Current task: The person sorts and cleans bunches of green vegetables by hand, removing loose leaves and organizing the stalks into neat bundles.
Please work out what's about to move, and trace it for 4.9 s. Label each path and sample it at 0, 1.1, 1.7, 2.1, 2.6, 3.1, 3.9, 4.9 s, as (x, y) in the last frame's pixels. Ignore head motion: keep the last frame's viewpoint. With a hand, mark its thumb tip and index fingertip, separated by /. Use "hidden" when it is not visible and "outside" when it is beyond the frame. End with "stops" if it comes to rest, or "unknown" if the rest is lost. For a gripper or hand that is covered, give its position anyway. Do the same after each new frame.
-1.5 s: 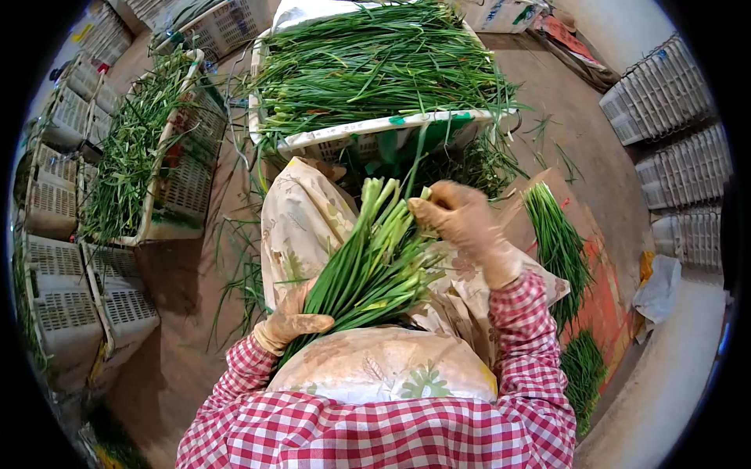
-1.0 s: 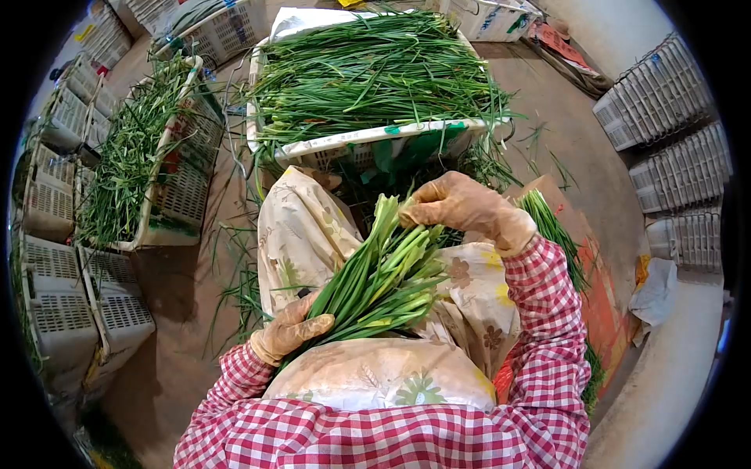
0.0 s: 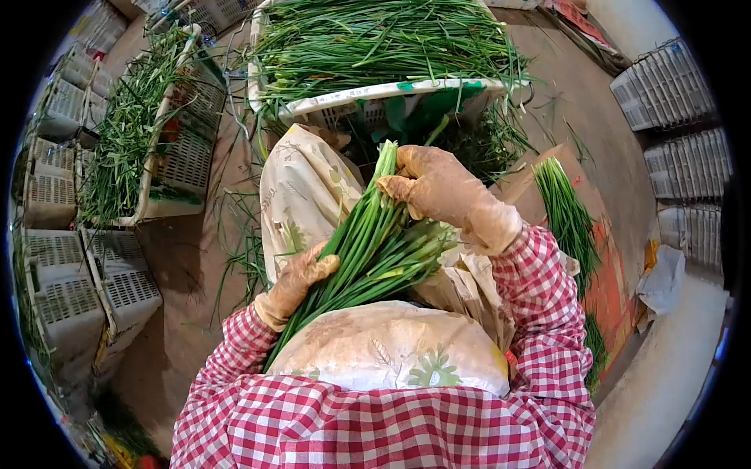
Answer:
bunch of green chives: (364, 249) (347, 239) (347, 236) (347, 235) (348, 233) (362, 243) (350, 229) (337, 234)
left hand: (339, 261)/(347, 239) (283, 226)/(335, 217) unknown
right hand: (381, 183)/(390, 186) (407, 240)/(418, 244) (464, 143)/(457, 148) (569, 108)/(559, 109) (563, 116)/(552, 114) (414, 167)/(390, 161) (378, 195)/(402, 190) (441, 164)/(440, 137)

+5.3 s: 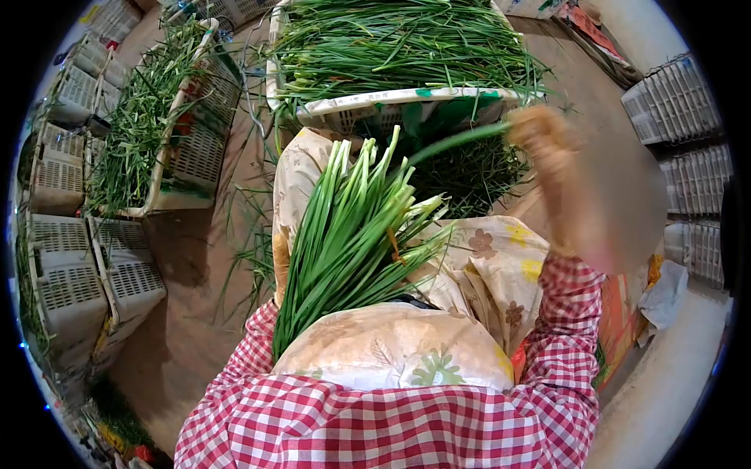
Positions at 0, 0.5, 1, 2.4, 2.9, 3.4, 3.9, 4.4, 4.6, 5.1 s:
bunch of green chives: (346, 240) (349, 237) (353, 234) (338, 231) (340, 225) (341, 237) (336, 233) (337, 229) (337, 230) (325, 225)
left hand: (276, 234)/(328, 219) (281, 235)/(339, 219) (275, 241)/(322, 219) (262, 249)/(321, 223) (271, 248)/(328, 220) (268, 248)/(323, 223) (265, 247)/(317, 221) (272, 240)/(319, 217) (269, 240)/(315, 218) (252, 233)/(306, 201)
right hand: (519, 120)/(507, 126) (429, 221)/(426, 200) (523, 158)/(512, 164) (476, 209)/(474, 203) (398, 226)/(399, 226) (448, 196)/(434, 184) (473, 221)/(465, 226) (464, 204)/(439, 203) (532, 174)/(528, 167) (520, 176)/(506, 168)

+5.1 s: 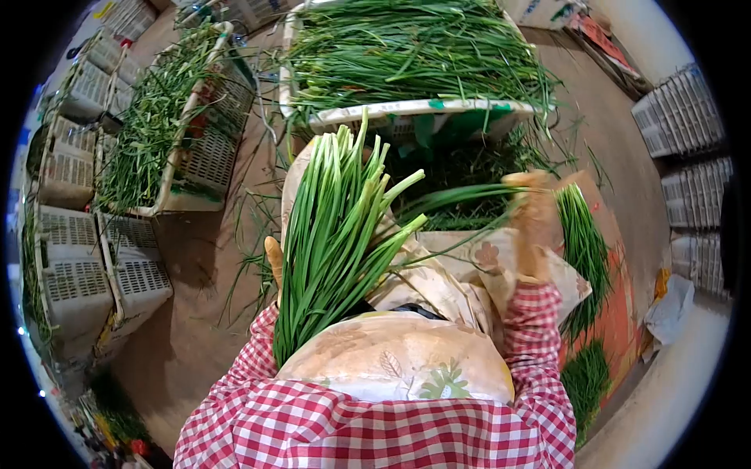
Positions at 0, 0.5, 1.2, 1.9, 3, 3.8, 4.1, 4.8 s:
bunch of green chives: (334, 234) (327, 233) (331, 226) (331, 234) (317, 228) (329, 219) (332, 223) (336, 229)
handful of green chive stalks: hidden hidden hidden hidden (372, 249) (438, 199) (559, 160) (458, 220)
left hand: (262, 239)/(316, 210) (263, 236)/(321, 205) (266, 237)/(338, 215) (262, 240)/(335, 215) (247, 238)/(317, 202) (257, 245)/(343, 215) (278, 271)/(342, 233) (305, 269)/(335, 242)
right hand: (530, 191)/(517, 183) (432, 200)/(428, 202) (382, 204)/(382, 191) (550, 105)/(549, 99) (398, 182)/(391, 183) (469, 127)/(456, 141) (697, 159)/(683, 136) (469, 148)/(461, 153)

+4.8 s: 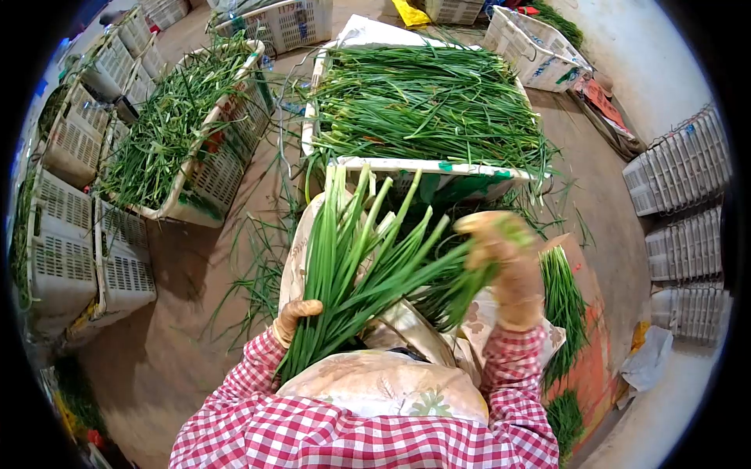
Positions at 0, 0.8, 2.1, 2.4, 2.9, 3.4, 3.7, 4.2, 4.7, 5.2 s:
bunch of green chives: (346, 272) (344, 275) (305, 264) (323, 263) (368, 269) (382, 297) (388, 295) (385, 295) (380, 296) (326, 282)
handful of green chive stalks: (464, 279) (442, 285) (533, 240) (475, 286) (505, 258) (494, 266) (511, 230) (456, 291) (487, 237) (491, 257)
left hand: (315, 305)/(342, 283) (316, 318)/(343, 281) (281, 297)/(333, 284) (294, 287)/(342, 281) (363, 314)/(381, 292) (377, 342)/(384, 313) (352, 331)/(379, 304) (357, 324)/(372, 308) (332, 334)/(370, 289) (271, 301)/(336, 299)
right hand: (481, 222)/(473, 224) (424, 228)/(415, 224) (656, 212)/(649, 198) (462, 230)/(457, 208) (500, 213)/(499, 192) (418, 262)/(423, 250) (457, 201)/(458, 209) (420, 246)/(420, 212) (476, 187)/(480, 188) (471, 210)/(478, 175)

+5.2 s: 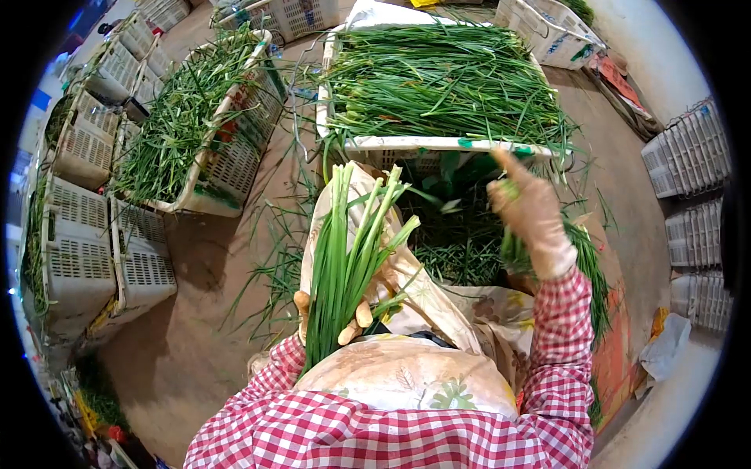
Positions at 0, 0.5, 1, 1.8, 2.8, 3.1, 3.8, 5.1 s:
bunch of green chives: (346, 264) (361, 255) (383, 239) (368, 247) (356, 237) (354, 233) (370, 236) (556, 220)
handful of green chive stalks: (516, 234) (458, 279) (469, 269) (457, 279) (496, 252) (536, 239) (535, 258) hidden
left hand: (289, 286)/(357, 282) (309, 269)/(380, 270) (335, 260)/(394, 260) (337, 252)/(372, 259) (344, 244)/(376, 244) (347, 247)/(379, 238) (382, 269)/(400, 236) (416, 291)/(428, 220)
right hand: (494, 185)/(500, 149) (424, 231)/(418, 221) (449, 234)/(440, 227) (404, 252)/(392, 186) (514, 182)/(507, 182) (514, 173)/(530, 146) (652, 222)/(639, 207) (658, 163)/(650, 156)

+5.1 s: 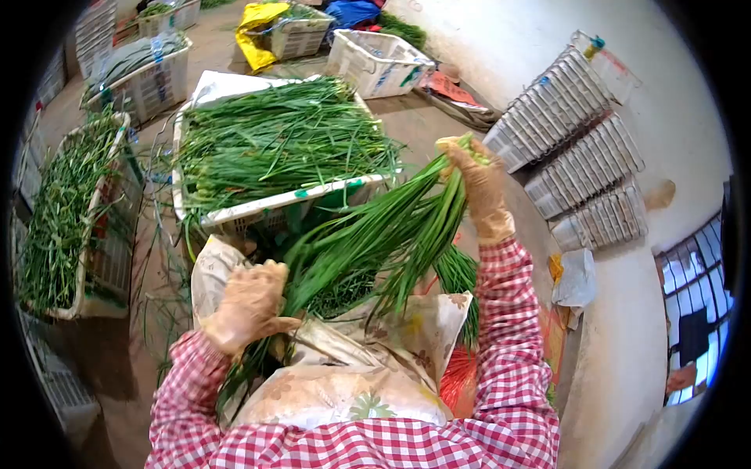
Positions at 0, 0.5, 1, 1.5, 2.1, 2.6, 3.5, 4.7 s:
bunch of green chives: (381, 229) (355, 286) (368, 283) (362, 251) (373, 235) (493, 160) (458, 261) (457, 262)
left hand: (293, 327)/(280, 266) (368, 254)/(376, 195) (407, 283)/(403, 225) (428, 256)/(435, 223) (448, 271)/(455, 260) (519, 148)/(520, 124) (390, 280)/(391, 285) (456, 291)/(455, 288)
right hand: (458, 148)/(452, 146) (364, 228)/(350, 219) (455, 151)/(429, 131) (369, 319)/(391, 239) (356, 288)/(382, 241) (452, 182)/(502, 149) (437, 272)/(464, 243) (437, 271)/(461, 248)

